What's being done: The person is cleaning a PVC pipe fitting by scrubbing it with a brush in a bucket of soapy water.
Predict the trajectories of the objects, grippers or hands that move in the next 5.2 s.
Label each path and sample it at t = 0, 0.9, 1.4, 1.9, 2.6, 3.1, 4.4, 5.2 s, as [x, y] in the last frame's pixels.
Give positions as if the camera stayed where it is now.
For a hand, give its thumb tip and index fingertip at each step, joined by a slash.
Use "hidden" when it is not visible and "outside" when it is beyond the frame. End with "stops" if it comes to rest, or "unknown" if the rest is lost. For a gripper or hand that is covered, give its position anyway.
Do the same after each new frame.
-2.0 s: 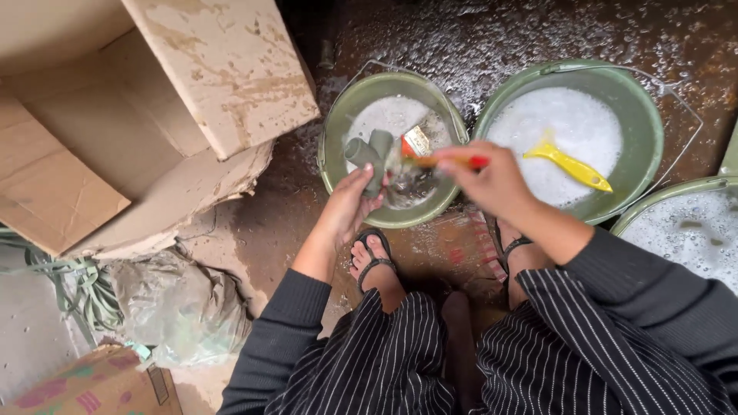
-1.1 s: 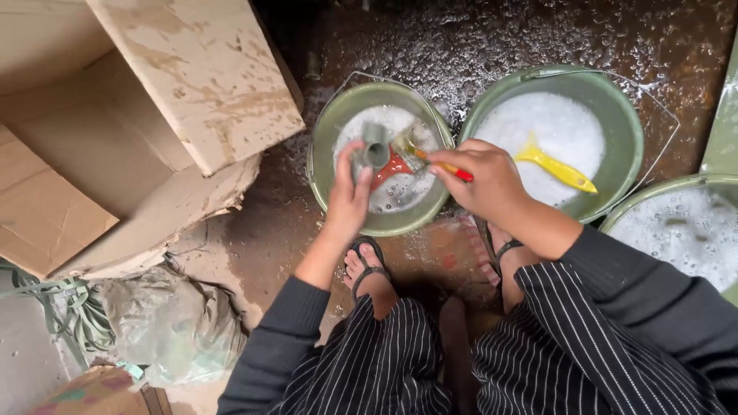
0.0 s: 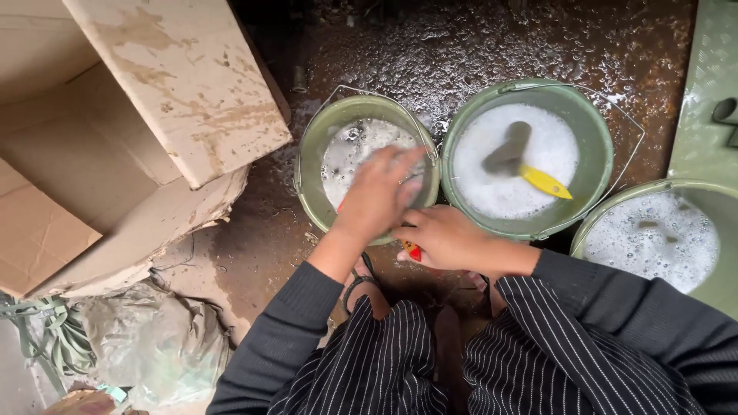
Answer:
grey PVC tee fitting: hidden hidden hidden [354, 159] [350, 155] [355, 167] [340, 164] [348, 178]
wide orange-handled paintbrush: hidden [411, 127] [400, 148] [436, 118] [409, 187] [432, 145] [398, 211] [420, 153]
thin wooden paintbrush with red tip: [411, 248] [375, 231] stops
left hand: [415, 184]/[424, 148] [375, 198]/[359, 167] [375, 187]/[341, 159] [351, 179]/[343, 165] [347, 180]/[336, 163] [348, 183]/[346, 163] [333, 174]/[345, 168] [337, 179]/[351, 169]
right hand: [398, 256]/[395, 236] [419, 124]/[413, 111] [406, 160]/[402, 142] [424, 128]/[424, 109] [381, 198]/[372, 168] [410, 147]/[410, 135] [407, 210]/[379, 217] [398, 162]/[391, 145]

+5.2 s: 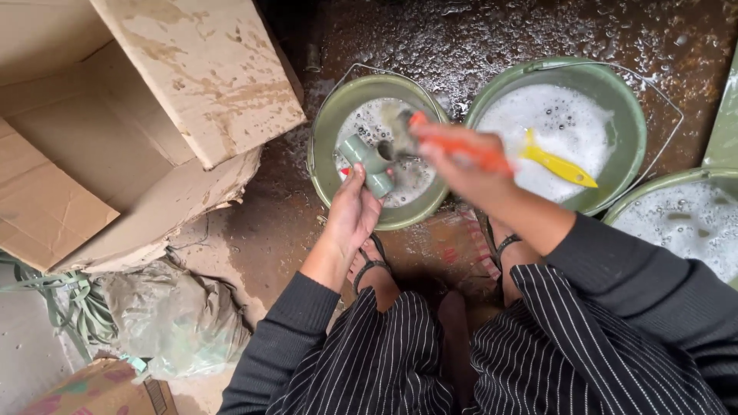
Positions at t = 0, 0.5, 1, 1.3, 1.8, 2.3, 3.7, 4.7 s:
grey PVC tee fitting: [368, 165] [375, 176] [375, 184] [379, 196] [365, 198] [362, 194] [331, 178] [361, 164]
wide orange-handled paintbrush: [447, 141] [425, 167] [427, 166] [417, 190] [416, 211] [411, 184] [374, 159] [374, 159]
thin wooden paintbrush with red tip: [345, 173] [345, 173] [345, 173] [345, 173] hidden hidden hidden [406, 207]
left hand: [357, 165]/[372, 155] [388, 188]/[369, 163] [389, 198]/[362, 160] [375, 193]/[379, 183] [353, 162]/[366, 170] [352, 156]/[376, 162] [315, 155]/[331, 152] [334, 160]/[364, 157]
right hand: [422, 150]/[416, 131] [415, 175]/[393, 167] [421, 178]/[405, 161] [397, 197]/[377, 179] [416, 213]/[390, 217] [407, 189]/[384, 181] [390, 182]/[380, 183] [402, 210]/[386, 208]

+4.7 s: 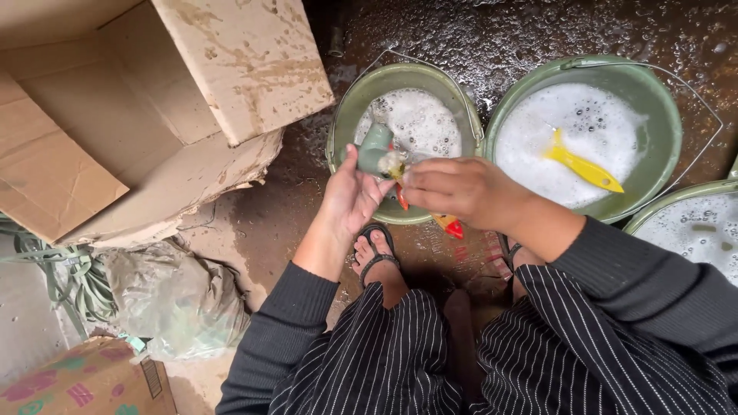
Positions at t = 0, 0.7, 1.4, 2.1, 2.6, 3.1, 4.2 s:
grey PVC tee fitting: [376, 153] [372, 139] [385, 156] [389, 165] [373, 158] [382, 177] [391, 184]
thin wooden paintbrush with red tip: [424, 199] [455, 171] [484, 141] [430, 221] [460, 161] [447, 167] [457, 181]
left hand: [349, 147]/[380, 147] [348, 135]/[375, 128] [361, 153]/[391, 152] [369, 156]/[399, 155] [353, 148]/[384, 147] [361, 152]/[391, 150] [376, 155]/[402, 180]
right hand: [420, 202]/[404, 199] [441, 180]/[439, 175] [462, 145]/[461, 143] [430, 218]/[413, 223] [476, 168]/[441, 165] [435, 175]/[428, 165] [449, 192]/[436, 187]

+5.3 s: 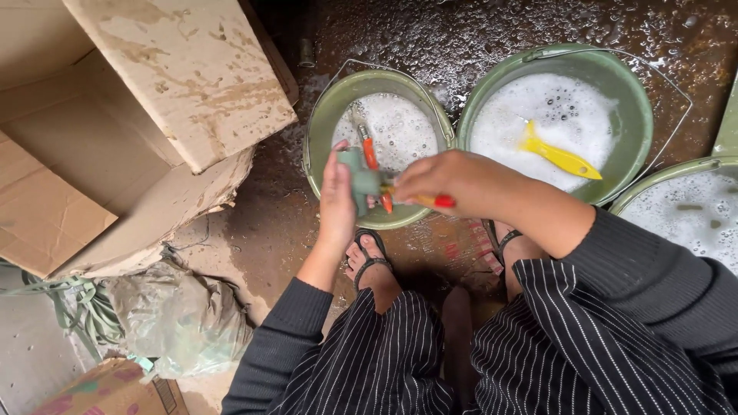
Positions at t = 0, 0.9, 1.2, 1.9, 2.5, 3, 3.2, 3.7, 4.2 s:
grey PVC tee fitting: [357, 180] [377, 176] [377, 180] [376, 179] [382, 179] [399, 196] [383, 186] [408, 195] [390, 197]
thin wooden paintbrush with red tip: [413, 196] [419, 180] [440, 156] [416, 193] [424, 188] [442, 142] [428, 185] [437, 152] [422, 217]
left hand: [344, 164]/[345, 139] [399, 198]/[389, 160] [389, 199]/[381, 162] [369, 190]/[378, 165] [376, 190]/[387, 167] [402, 208]/[402, 184] [386, 197]/[382, 172] [412, 208]/[410, 184] [402, 211]/[399, 180]
right hand: [419, 201]/[395, 205] [403, 185]/[391, 181] [450, 169]/[430, 166] [417, 203]/[397, 196] [423, 196]/[412, 188] [436, 158]/[431, 152] [420, 198]/[414, 189] [429, 162]/[423, 157] [441, 205]/[404, 221]

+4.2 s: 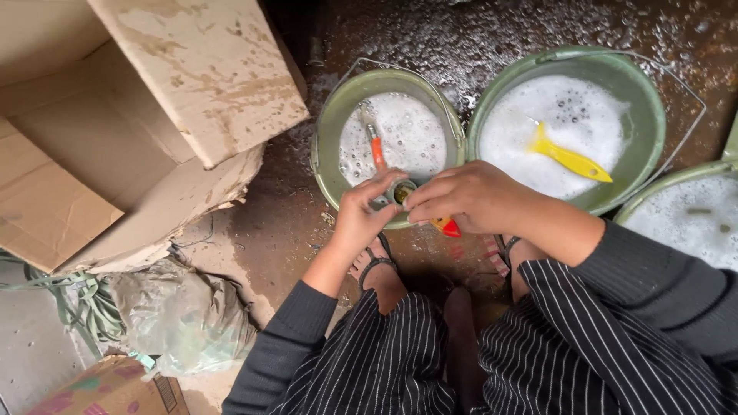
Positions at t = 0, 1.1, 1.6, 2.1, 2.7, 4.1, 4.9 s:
grey PVC tee fitting: [397, 193] [350, 144] [357, 149] [365, 155] [372, 155] [363, 145] [526, 141]
thin wooden paintbrush with red tip: [429, 213] [449, 137] [426, 163] [471, 131] [480, 123] [438, 169] [435, 235]
left hand: [408, 207]/[406, 176] [356, 153]/[337, 131] [378, 157]/[368, 150] [364, 174]/[355, 154] [375, 181]/[357, 151] [380, 168]/[360, 155] [423, 160]/[434, 136]
right hand: [448, 202]/[411, 217] [446, 155]/[440, 145] [441, 187]/[434, 178] [467, 154]/[453, 138] [467, 140]/[464, 139] [445, 178]/[434, 175] [426, 243]/[413, 229]

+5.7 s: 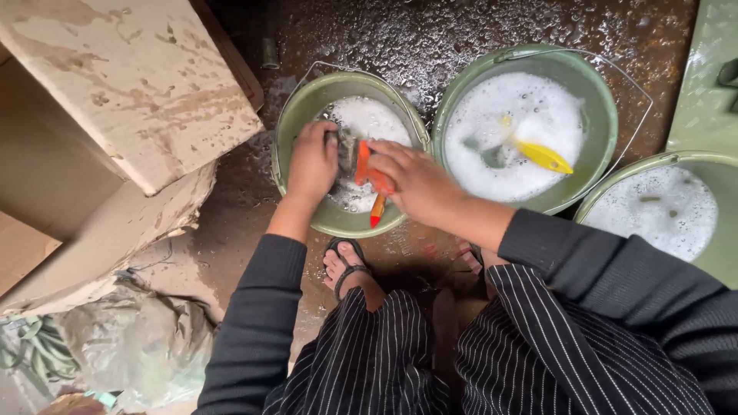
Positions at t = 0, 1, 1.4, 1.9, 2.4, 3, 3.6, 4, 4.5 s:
short grey PVC fitting: hidden [356, 170] [356, 152] [340, 163] [357, 177] [328, 176] [336, 174] [345, 173] [355, 184]
wide orange-handled paintbrush: [366, 166] [443, 107] [405, 191] [422, 167] [446, 132] [417, 186] [424, 174] [441, 163] [436, 169]
left hand: [332, 142]/[335, 130] [362, 183]/[354, 167] [345, 169]/[332, 145] [339, 183]/[332, 172] [345, 182]/[354, 167] [333, 174]/[342, 159] [331, 162]/[346, 150] [334, 175]/[341, 146] [346, 175]/[352, 159]
right hand: [386, 183]/[374, 181] [411, 121]/[418, 93] [372, 196]/[359, 168] [382, 178]/[369, 145] [405, 130]/[406, 101] [377, 191]/[376, 161] [375, 181]/[373, 145] [400, 163]/[400, 145] [388, 171]/[393, 141]

